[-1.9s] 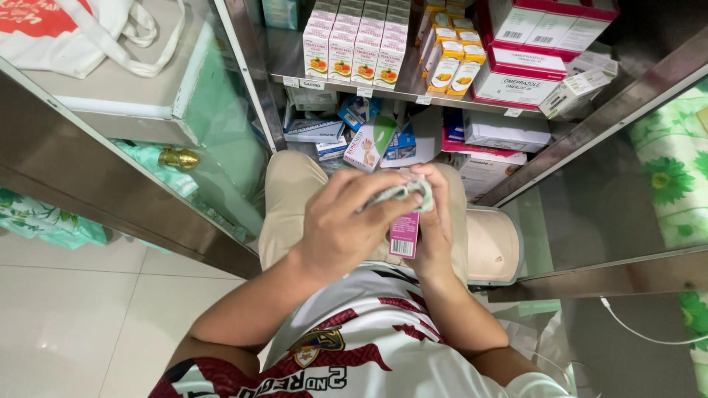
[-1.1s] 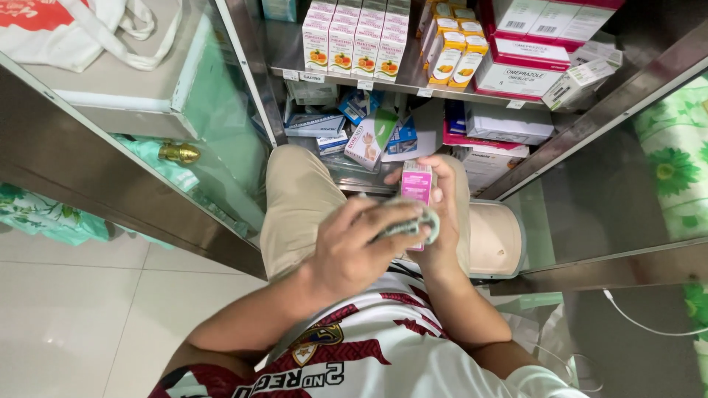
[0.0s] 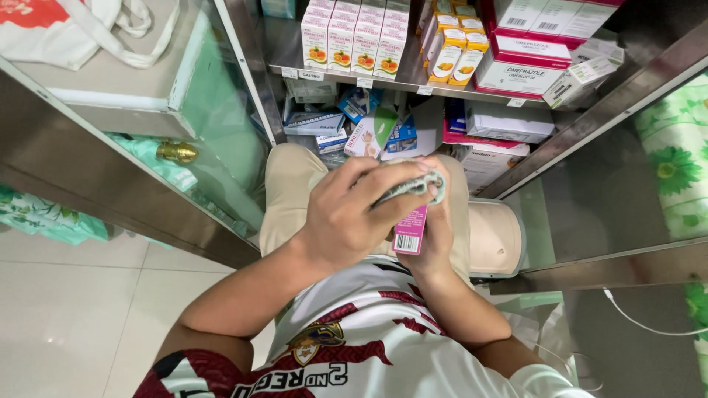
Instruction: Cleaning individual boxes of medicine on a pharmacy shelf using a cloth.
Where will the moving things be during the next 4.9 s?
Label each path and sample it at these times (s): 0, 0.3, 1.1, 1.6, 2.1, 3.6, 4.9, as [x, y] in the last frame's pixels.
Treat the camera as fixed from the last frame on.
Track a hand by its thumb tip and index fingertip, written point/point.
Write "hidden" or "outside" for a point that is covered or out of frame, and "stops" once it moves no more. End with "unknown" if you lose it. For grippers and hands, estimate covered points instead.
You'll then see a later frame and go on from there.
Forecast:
pale cleaning cloth: [415, 188] [417, 242] [396, 186] [384, 202] [391, 214] [445, 175] [415, 227]
pink and white paracetamol box: [410, 221] [430, 194] [408, 203] [413, 194] [425, 187] [433, 213] [402, 198]
left hand: [425, 208]/[427, 201] [421, 251]/[429, 249] [401, 194]/[412, 192] [391, 210]/[399, 208] [395, 224]/[402, 223] [447, 191]/[460, 186] [420, 233]/[425, 235]
right hand: [437, 197]/[419, 170] [452, 190]/[437, 153] [438, 182]/[397, 161] [444, 184]/[409, 186] [459, 169]/[423, 166] [454, 194]/[429, 186] [438, 184]/[408, 192]

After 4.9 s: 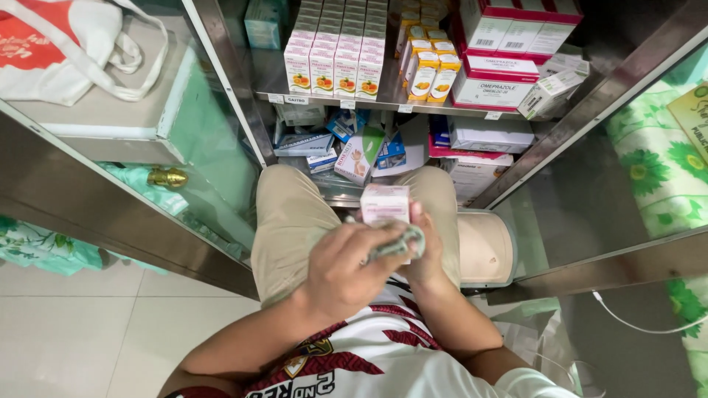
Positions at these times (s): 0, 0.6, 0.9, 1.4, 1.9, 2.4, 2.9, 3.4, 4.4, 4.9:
pale cleaning cloth: [396, 243] [397, 233] [402, 207] [389, 211] [346, 191] [342, 145] [332, 120] [332, 111] [330, 111] [328, 120]
pink and white paracetamol box: [386, 216] [401, 218] [402, 237] [391, 239] [386, 157] [361, 99] [346, 82] [348, 72] [346, 70] [349, 85]
left hand: [400, 248]/[405, 251] [405, 248]/[405, 237] [405, 219]/[413, 215] [386, 214]/[404, 213] [355, 192]/[350, 167] [351, 135]/[347, 109] [342, 107]/[331, 85] [344, 94]/[334, 70] [340, 96]/[333, 74] [338, 105]/[332, 88]
right hand: [419, 202]/[392, 210] [387, 236]/[404, 198] [374, 239]/[400, 211] [364, 238]/[393, 205] [366, 180]/[396, 141] [356, 133]/[378, 99] [346, 103]/[361, 86] [353, 91]/[364, 78] [351, 87]/[365, 84] [353, 96]/[361, 104]

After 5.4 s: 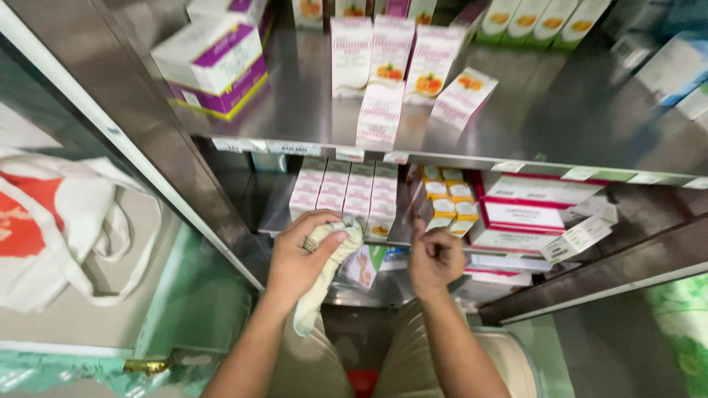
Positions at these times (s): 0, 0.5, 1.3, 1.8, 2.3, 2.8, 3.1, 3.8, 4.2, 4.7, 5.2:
pale cleaning cloth: [321, 265] [284, 53] [327, 14] [331, 11] outside outside [313, 13] [330, 20] [324, 4] [326, 18] [323, 8]
pink and white paracetamol box: hidden hidden hidden hidden [440, 6] [430, 22] [432, 30] stops
pink and white paracetamol box: hidden outside outside outside outside outside outside [415, 11] [401, 16] [399, 14] [396, 8]
left hand: [343, 234]/[339, 218] outside outside outside [376, 17]/outside [346, 2]/outside [334, 16]/outside outside outside outside outside
right hand: [416, 225]/[422, 243] outside [416, 40]/[406, 38] [416, 46]/[408, 38] [432, 47]/[430, 21] [436, 64]/[415, 39] [449, 27]/[420, 23] [414, 7]/outside outside [399, 40]/outside [398, 33]/outside

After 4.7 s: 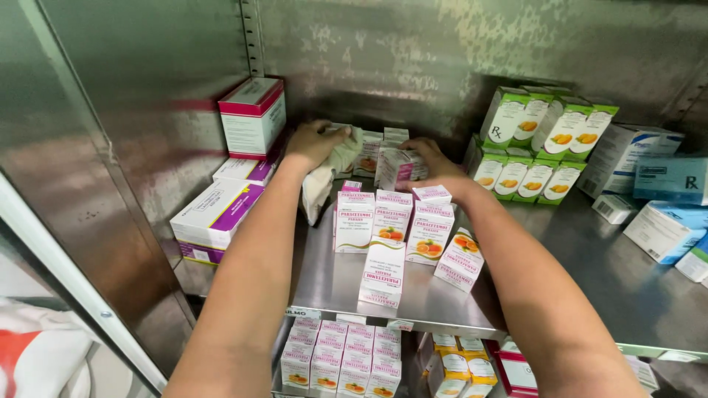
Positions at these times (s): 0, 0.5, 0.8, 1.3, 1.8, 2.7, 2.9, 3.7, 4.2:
pale cleaning cloth: [330, 168] [327, 162] [345, 163] [325, 156] [383, 173] outside outside hidden hidden
pink and white paracetamol box: [460, 259] [460, 259] [460, 259] [460, 259] [460, 259] outside outside outside outside
pink and white paracetamol box: [396, 169] [393, 164] [405, 164] [421, 176] hidden hidden hidden hidden hidden
left hand: [352, 131]/[333, 122] [351, 130]/[344, 126] [379, 135]/[353, 137] [366, 106]/[366, 119] [380, 116]/[420, 84] outside outside outside outside
right hand: [396, 188]/[400, 147] [396, 182]/[397, 144] [404, 173]/[400, 145] [439, 162]/[406, 147] [402, 285]/[403, 237] outside outside outside outside

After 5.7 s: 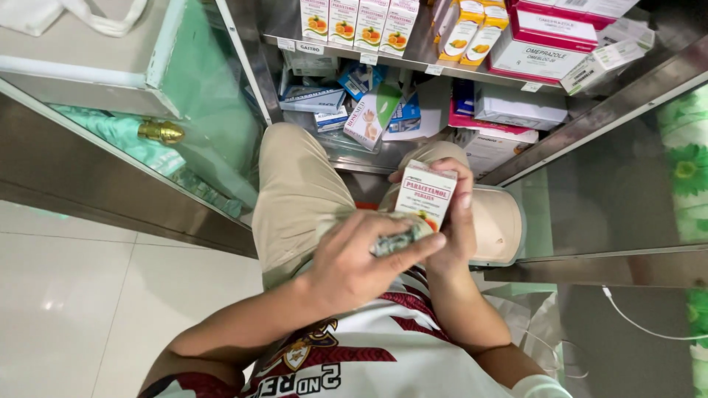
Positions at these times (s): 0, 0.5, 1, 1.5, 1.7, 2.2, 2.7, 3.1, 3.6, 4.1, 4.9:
pale cleaning cloth: [393, 235] [397, 221] [395, 211] [386, 216] [410, 244] [415, 190] [375, 222] [415, 253] [366, 227] [363, 218] [393, 202]
pink and white paracetamol box: [424, 201] [417, 207] [409, 210] [403, 216] [420, 202] [421, 205] [423, 222] [424, 200] [388, 226] [389, 221] [393, 234]
left hand: [411, 239]/[433, 234] [416, 233]/[416, 224] [412, 223]/[423, 209] [405, 225]/[415, 211] [427, 260]/[436, 244] [421, 208]/[444, 203] [396, 242]/[405, 222] [425, 265]/[434, 248] [395, 238]/[400, 225] [393, 224]/[400, 207] [412, 217]/[417, 206]
right hand: [471, 197]/[442, 165] [455, 198]/[426, 168] [470, 203]/[421, 167] [453, 207]/[415, 168] [471, 200]/[428, 155] [469, 200]/[416, 169] [470, 200]/[408, 192] [468, 189]/[407, 175] [428, 198]/[384, 182] [428, 196]/[383, 185] [447, 209]/[384, 191]

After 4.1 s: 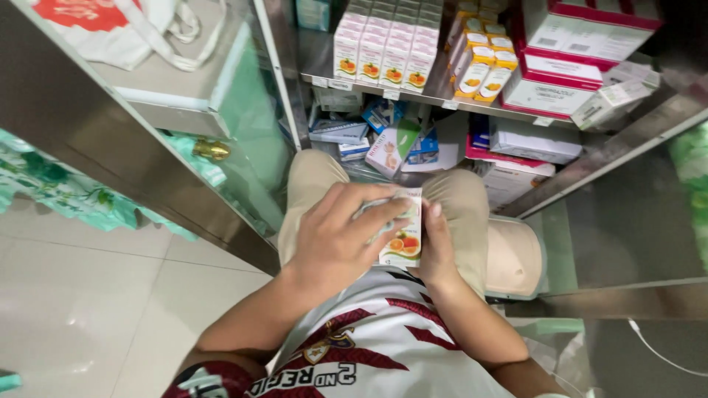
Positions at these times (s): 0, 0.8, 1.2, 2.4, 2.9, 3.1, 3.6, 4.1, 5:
pale cleaning cloth: [378, 216] [405, 202] [378, 210] [403, 244] [437, 242] [413, 253] [430, 244] [402, 227] [429, 248]
pink and white paracetamol box: [402, 228] [405, 242] [412, 216] [435, 218] [441, 212] [450, 215] [449, 222] [422, 231] [426, 223]
left hand: [404, 223]/[410, 205] [422, 216]/[426, 205] [405, 230]/[400, 211] [422, 267]/[425, 254] [457, 264]/[458, 250] [434, 278]/[439, 262] [445, 265]/[451, 250] [424, 243]/[428, 230] [440, 262]/[440, 250]
right hand: [437, 204]/[397, 195] [456, 221]/[398, 204] [471, 212]/[407, 186] [487, 214]/[434, 194] [492, 215]/[435, 188] [497, 206]/[432, 189] [495, 216]/[436, 210] [462, 224]/[422, 202] [421, 222]/[425, 201]

